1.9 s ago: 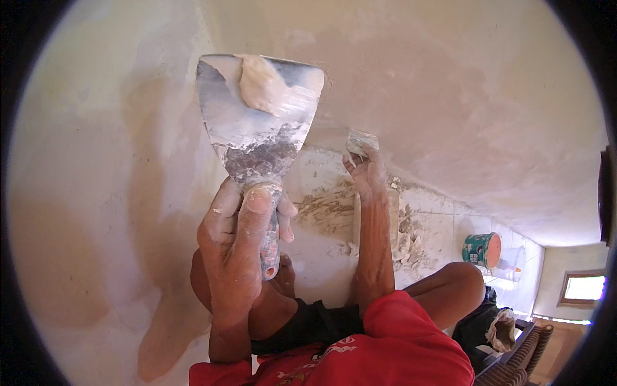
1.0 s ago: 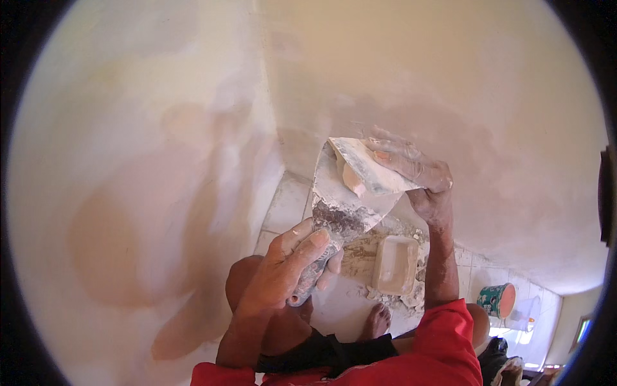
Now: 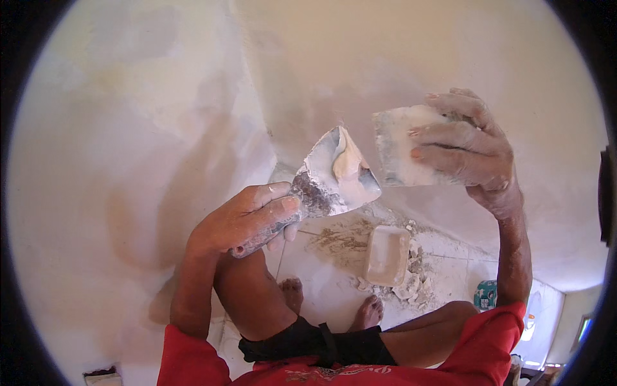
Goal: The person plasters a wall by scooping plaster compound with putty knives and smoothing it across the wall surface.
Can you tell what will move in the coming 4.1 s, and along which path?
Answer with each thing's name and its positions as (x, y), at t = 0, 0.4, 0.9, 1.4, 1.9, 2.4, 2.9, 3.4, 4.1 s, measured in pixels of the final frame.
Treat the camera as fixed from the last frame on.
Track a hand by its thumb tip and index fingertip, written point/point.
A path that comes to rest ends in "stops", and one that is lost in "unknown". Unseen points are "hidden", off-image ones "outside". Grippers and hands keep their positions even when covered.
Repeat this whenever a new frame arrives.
wide putty knife with handle: (318, 193) (321, 195) (308, 186) (301, 157) (295, 161) (263, 157) (268, 137) (300, 255) (310, 272)
flat rectangular scraper blade: (419, 147) (394, 153) (429, 179) (417, 187) (412, 187) (417, 186) (435, 162) (392, 154) (346, 130)
left hand: (296, 198)/(294, 218) (299, 201)/(294, 222) (294, 204)/(307, 221) (281, 183)/(308, 201) (273, 196)/(304, 207) (236, 188)/(274, 191) (244, 162)/(270, 173) (292, 263)/(300, 269) (302, 282)/(306, 288)
right hand: (439, 172)/(426, 151) (414, 186)/(398, 171) (440, 186)/(431, 176) (435, 188)/(413, 183) (442, 171)/(406, 169) (452, 181)/(405, 178) (457, 180)/(427, 151) (411, 174)/(388, 148) (359, 141)/(340, 132)

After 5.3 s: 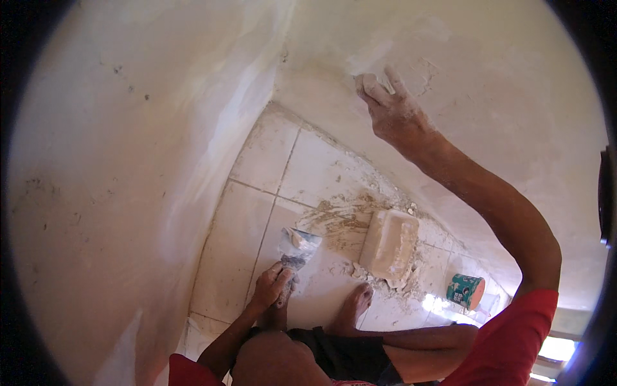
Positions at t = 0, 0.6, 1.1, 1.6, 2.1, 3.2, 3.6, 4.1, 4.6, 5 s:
wide putty knife with handle: (295, 258) (301, 255) (290, 257) (286, 256) (291, 256) (313, 228) (312, 235) (315, 231) (304, 234) (311, 258)
flat rectangular scraper blade: (371, 89) (477, 26) (359, 91) (458, 34) (358, 95) (372, 207) (401, 182) (373, 211) (445, 134) (443, 90)
left hand: (288, 271)/(291, 276) (288, 271)/(290, 275) (285, 270)/(291, 273) (282, 270)/(288, 273) (287, 271)/(291, 273) (295, 241)/(306, 244) (292, 244)/(300, 249) (300, 240)/(297, 252) (291, 246)/(288, 259) (297, 268)/(295, 279)
right hand: (394, 115)/(374, 95) (472, 53)/(451, 23) (383, 123)/(380, 116) (488, 53)/(463, 22) (381, 126)/(372, 113) (392, 241)/(371, 198) (415, 206)/(398, 174) (399, 228)/(376, 214) (472, 164)/(448, 138) (478, 112)/(451, 90)

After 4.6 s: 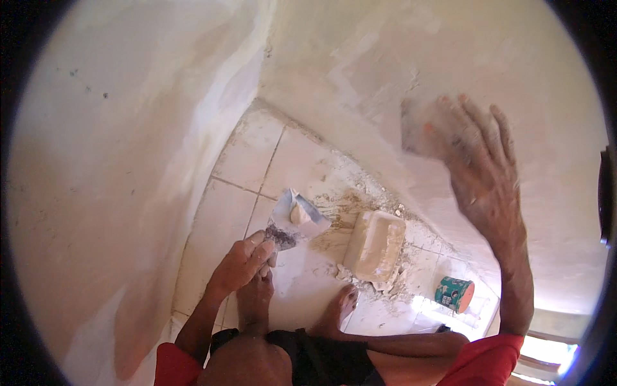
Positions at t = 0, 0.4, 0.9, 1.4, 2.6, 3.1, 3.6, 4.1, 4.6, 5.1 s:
wide putty knife with handle: (285, 232) (293, 257) (297, 255) (286, 264) stops
flat rectangular scraper blade: (432, 128) (431, 84) (524, 55) (421, 152) (374, 122) (457, 48) (356, 115) (472, 69) (377, 147) (414, 88)
left hand: (271, 244)/(268, 257) (279, 268)/(277, 278) (276, 271)/(277, 271) (277, 280)/(278, 279) (274, 279)/(271, 276) (274, 282)/(273, 271) (276, 280)/(272, 276) (277, 276)/(274, 278) (275, 277)/(275, 281) (274, 279)/(275, 274)
right hand: (460, 159)/(435, 132) (467, 107)/(439, 83) (537, 106)/(516, 70) (432, 168)/(427, 158) (372, 143)/(368, 110) (466, 71)/(446, 21) (352, 136)/(347, 106) (477, 95)/(458, 44) (376, 166)/(369, 133) (401, 113)/(392, 74)

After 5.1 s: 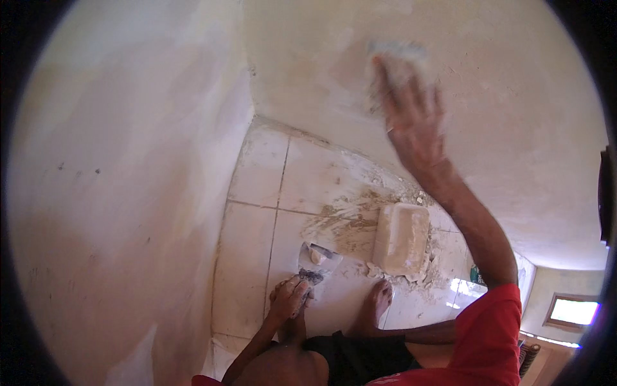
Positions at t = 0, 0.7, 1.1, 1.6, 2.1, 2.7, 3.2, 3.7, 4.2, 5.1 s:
wide putty knife with handle: (312, 272) (286, 213) (292, 210) (291, 240) (280, 219) (284, 226) (279, 232) (301, 269) stops
flat rectangular scraper blade: (397, 75) (344, 213) (337, 206) (332, 211) (366, 192) (337, 219) (344, 181) (320, 133) (332, 121) (453, 89)
left hand: (303, 289)/(305, 284) (285, 236)/(293, 237) (282, 240)/(283, 217) (276, 252)/(287, 262) (272, 241)/(283, 246) (276, 244)/(280, 227) (272, 253)/(278, 245) (293, 282)/(302, 285) (293, 281)/(301, 284) (291, 282)/(294, 281)
right hand: (391, 105)/(369, 67) (356, 211)/(349, 208) (352, 208)/(342, 204) (347, 209)/(345, 207) (385, 189)/(375, 179) (356, 207)/(346, 207) (360, 189)/(348, 179) (334, 142)/(324, 139) (347, 132)/(335, 128) (479, 123)/(443, 97)

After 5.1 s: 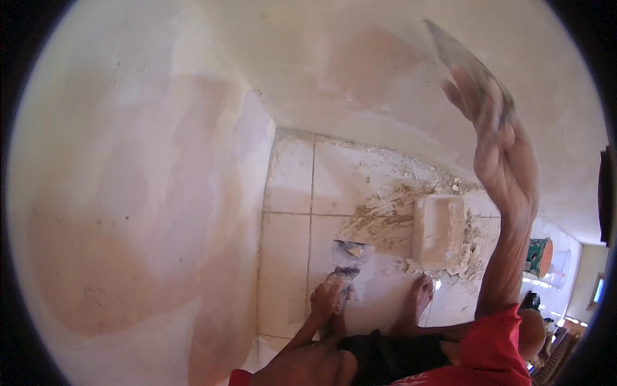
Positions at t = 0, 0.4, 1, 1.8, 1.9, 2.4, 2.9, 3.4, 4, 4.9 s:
flat rectangular scraper blade: (468, 68) (363, 146) (362, 112) (479, 30) (516, 43) (347, 112) (384, 69) hidden (361, 116) (543, 24)
right hand: (502, 101)/(458, 78) (367, 152)/(358, 149) (373, 114)/(360, 106) (520, 60)/(474, 21) (542, 86)/(492, 37) (356, 114)/(341, 110) (404, 66)/(369, 55) unknown

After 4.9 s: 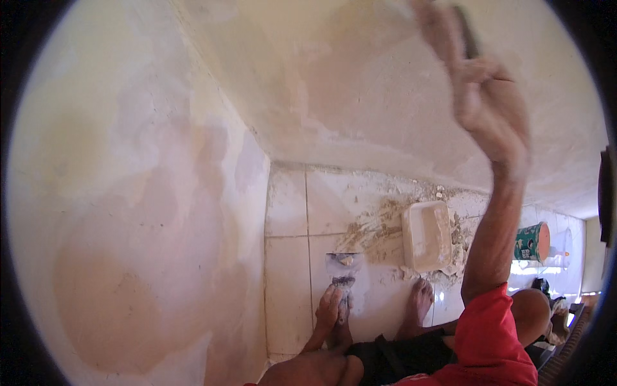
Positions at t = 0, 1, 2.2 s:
wide putty knife with handle: (343, 277) (333, 276) (338, 306)
flat rectangular scraper blade: (453, 24) (407, 218) (417, 214)
left hand: (338, 290)/(344, 292) (335, 292)/(342, 286) (340, 318)/(348, 316)
right hand: (479, 45)/(433, 12) (422, 219)/(400, 219) (441, 200)/(400, 205)

